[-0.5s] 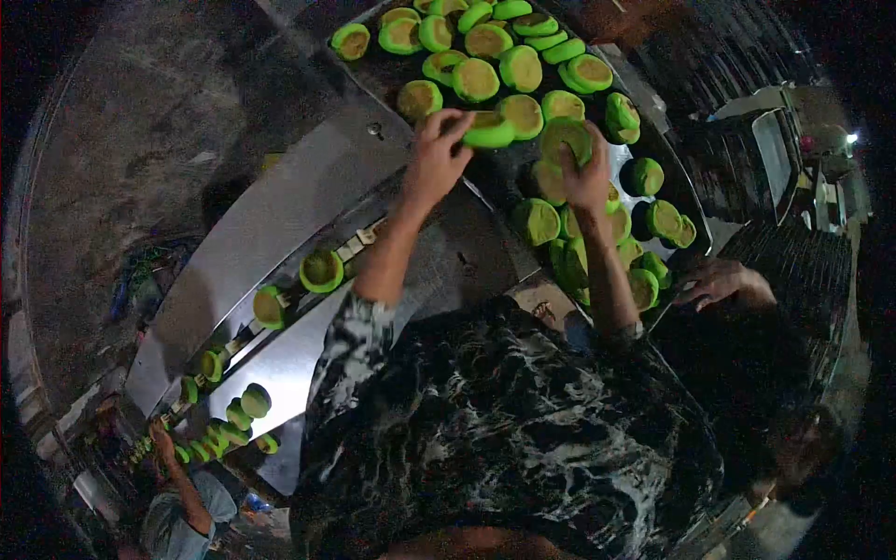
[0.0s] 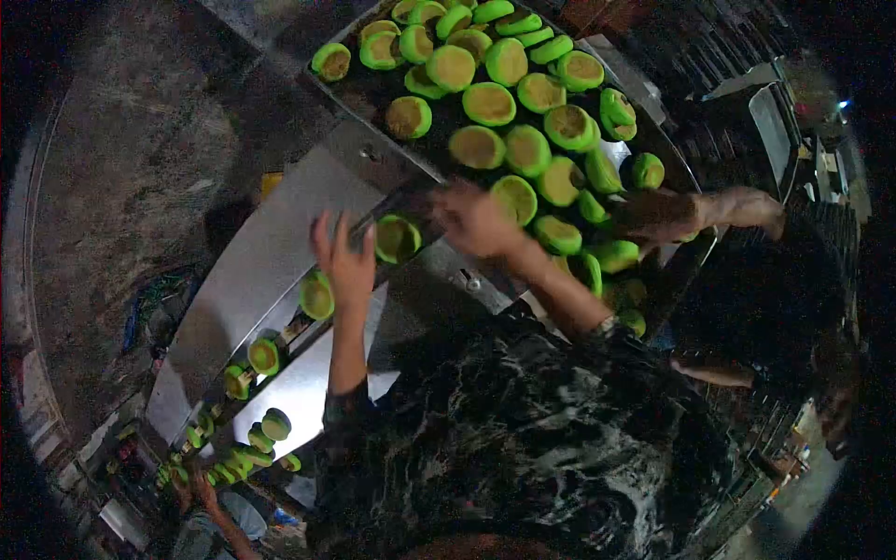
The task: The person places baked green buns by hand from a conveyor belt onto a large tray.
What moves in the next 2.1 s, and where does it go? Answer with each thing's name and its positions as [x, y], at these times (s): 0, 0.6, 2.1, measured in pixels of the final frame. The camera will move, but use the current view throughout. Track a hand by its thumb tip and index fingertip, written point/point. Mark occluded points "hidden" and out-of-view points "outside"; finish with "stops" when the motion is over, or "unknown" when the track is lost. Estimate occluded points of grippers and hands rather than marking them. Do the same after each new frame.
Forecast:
green bun with brown center: [409, 118] [397, 218] [289, 339]
green bun with brown center: [526, 148] [485, 149] [348, 285]
green bun with brown center: [570, 127] [570, 127] [547, 120]
left hand: [373, 230]/[347, 214] [373, 218]/[366, 192] [517, 201]/[503, 168]
right hand: [445, 215]/[438, 200] [472, 176]/[478, 128] [548, 129]/[573, 109]

